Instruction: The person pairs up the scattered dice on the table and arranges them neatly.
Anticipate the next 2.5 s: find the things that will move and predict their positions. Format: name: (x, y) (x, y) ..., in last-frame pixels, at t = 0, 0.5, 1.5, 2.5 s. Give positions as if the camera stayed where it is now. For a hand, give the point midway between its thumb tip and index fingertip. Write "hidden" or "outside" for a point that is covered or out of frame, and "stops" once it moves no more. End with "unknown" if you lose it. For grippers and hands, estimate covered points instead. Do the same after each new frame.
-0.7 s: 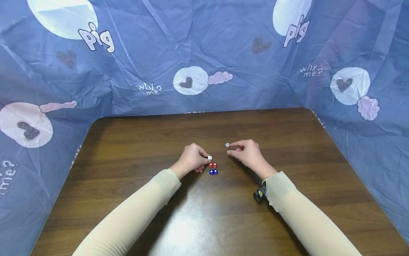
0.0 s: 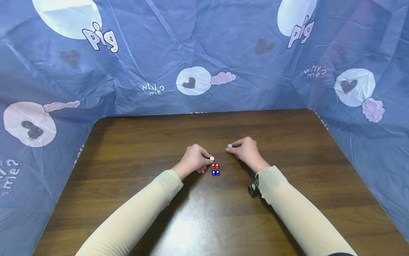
white die: (229, 146) (230, 146) (216, 158) hidden
right hand: (225, 146) (226, 147) (213, 158) unknown

